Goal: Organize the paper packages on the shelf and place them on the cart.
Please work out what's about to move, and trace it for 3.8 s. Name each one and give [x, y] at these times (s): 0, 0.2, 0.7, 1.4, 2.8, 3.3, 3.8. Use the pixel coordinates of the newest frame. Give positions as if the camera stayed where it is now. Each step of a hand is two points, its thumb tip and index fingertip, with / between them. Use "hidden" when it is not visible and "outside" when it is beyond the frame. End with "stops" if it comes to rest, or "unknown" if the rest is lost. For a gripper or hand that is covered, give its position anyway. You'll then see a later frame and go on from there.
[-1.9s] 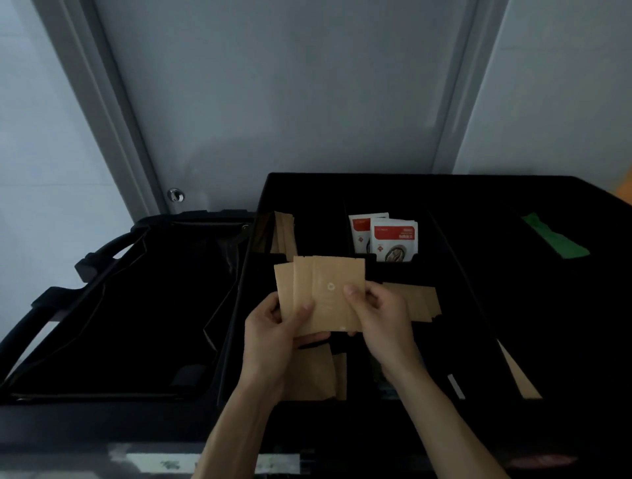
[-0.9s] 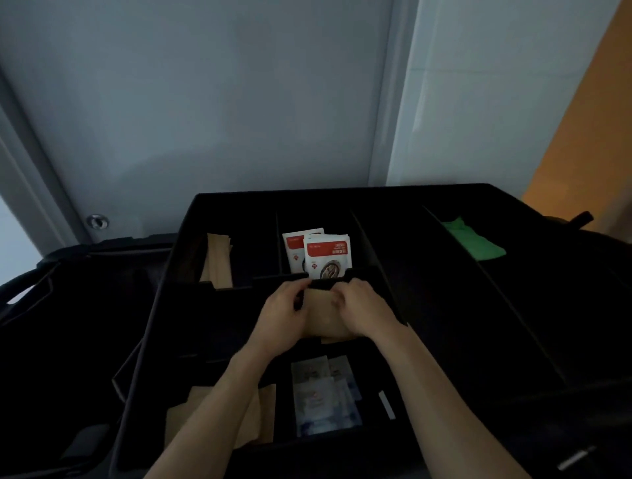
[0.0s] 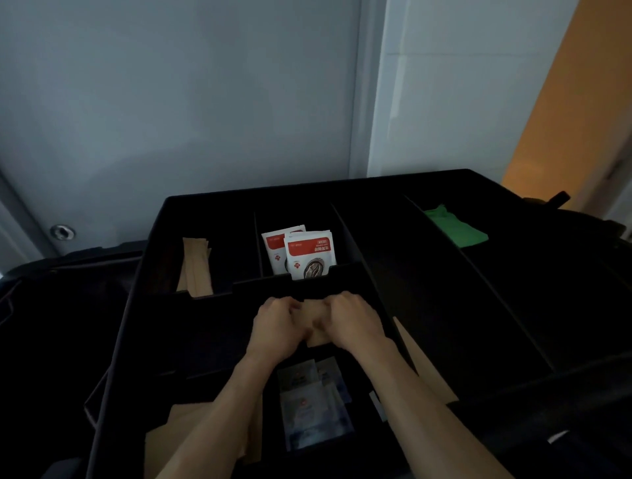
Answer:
stack of small square brown paper packets: [314, 320] [314, 319] [318, 323] [356, 361] hidden hidden hidden
left hand: [307, 328]/[298, 302] [304, 323]/[301, 298] [297, 305]/[293, 287] outside unknown
right hand: [320, 315]/[327, 306] [321, 312]/[330, 302] [317, 286]/[319, 275] outside unknown

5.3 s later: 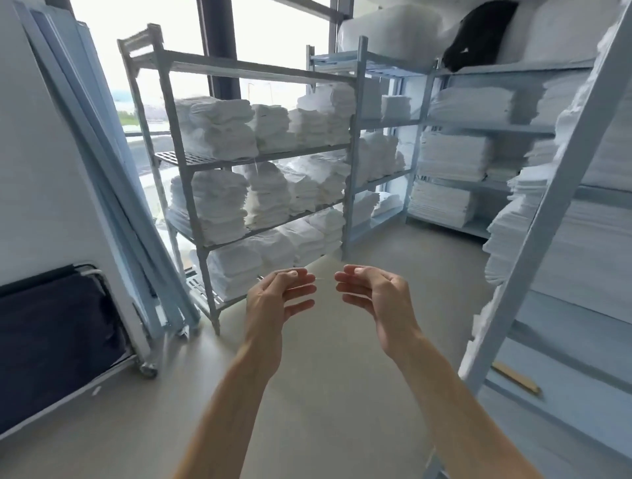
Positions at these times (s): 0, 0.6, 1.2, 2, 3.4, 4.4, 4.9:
wide brown 'Glow Up' paper packets: [561, 354] [561, 354] [561, 354] hidden [572, 362] [483, 289] [420, 250]
long narrow brown paper packets: [516, 378] [516, 378] [516, 378] [516, 378] [517, 378] [467, 292] [386, 245]
left hand: [291, 282]/[307, 277] [331, 208]/[339, 208] [421, 205]/[424, 207] [533, 250]/[535, 254] [541, 356]/[560, 350] [475, 278]/[480, 290] [415, 240]/[414, 249]
right hand: [358, 275]/[343, 275] [369, 213]/[362, 212] [443, 214]/[438, 212] [542, 256]/[540, 255] [500, 366]/[499, 376] [470, 286]/[467, 293] [390, 241]/[388, 248]

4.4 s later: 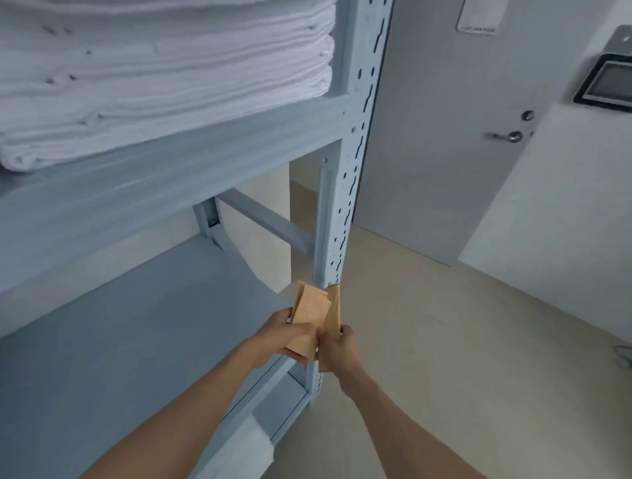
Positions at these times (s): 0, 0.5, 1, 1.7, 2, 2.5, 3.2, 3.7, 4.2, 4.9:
wide brown 'Glow Up' paper packets: [308, 320] [419, 275] [517, 269] [482, 197] [467, 179] [429, 139] [366, 110] [327, 97] [300, 74] [265, 66]
long narrow brown paper packets: [332, 324] [525, 294] outside [565, 186] [534, 160] [482, 113] [395, 82] [351, 73] [324, 56] [280, 46]
left hand: [316, 329]/[313, 318] [468, 288]/[460, 284] [611, 283]/[596, 279] [521, 185]/[519, 185] [500, 163]/[497, 165] [461, 124]/[459, 121] [383, 95]/[380, 91] [342, 84]/[339, 82] [314, 63]/[313, 62] [272, 55]/[271, 52]
right hand: [322, 333]/[325, 334] [515, 293]/[506, 298] [625, 287]/[607, 290] [556, 190]/[549, 194] [525, 161]/[520, 167] [475, 117]/[471, 120] [389, 87]/[388, 90] [346, 79]/[346, 78] [320, 60]/[320, 62] [276, 51]/[277, 53]

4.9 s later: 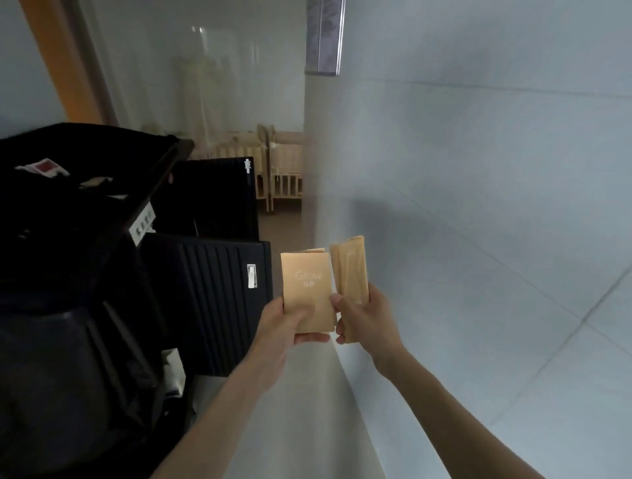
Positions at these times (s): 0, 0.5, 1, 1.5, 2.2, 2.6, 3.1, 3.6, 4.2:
wide brown 'Glow Up' paper packets: [308, 290] [287, 215] [265, 172] [210, 162] [186, 151] [167, 144] [117, 156] [128, 168] [130, 176]
long narrow brown paper packets: [352, 286] [320, 210] [287, 170] [230, 157] [184, 155] [158, 154] [99, 159] [91, 184] [80, 182]
left hand: [309, 310]/[312, 292] [292, 223]/[294, 216] [268, 175]/[269, 173] [216, 166]/[214, 165] [186, 164]/[182, 164] [161, 162]/[154, 163] [91, 169]/[68, 163] [107, 190]/[81, 180] [111, 197]/[101, 196]
right hand: [333, 294]/[342, 295] [314, 211]/[313, 219] [285, 170]/[283, 173] [228, 157]/[227, 160] [183, 156]/[180, 158] [159, 158]/[153, 157] [107, 169]/[96, 162] [109, 191]/[87, 185] [99, 191]/[78, 184]

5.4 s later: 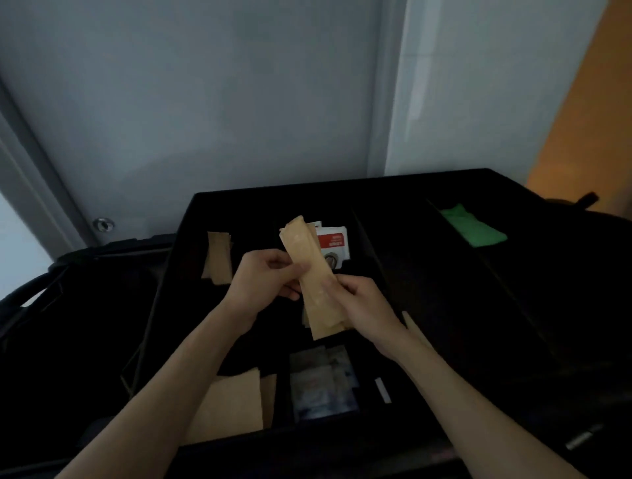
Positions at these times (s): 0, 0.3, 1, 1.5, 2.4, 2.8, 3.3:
long narrow brown paper packets: [314, 278] [402, 278] [440, 330] [433, 350] [425, 357] [423, 367] [442, 357]
left hand: [312, 265]/[307, 270] [396, 268]/[384, 257] [415, 288]/[410, 264] [405, 315]/[420, 292] [424, 322]/[422, 314] [424, 328]/[418, 326] [437, 343]/[443, 309]
right hand: [328, 275]/[317, 293] [411, 266]/[396, 264] [444, 321]/[434, 329] [440, 333]/[453, 354] [434, 331]/[442, 346] [435, 342]/[448, 352] [441, 316]/[428, 305]

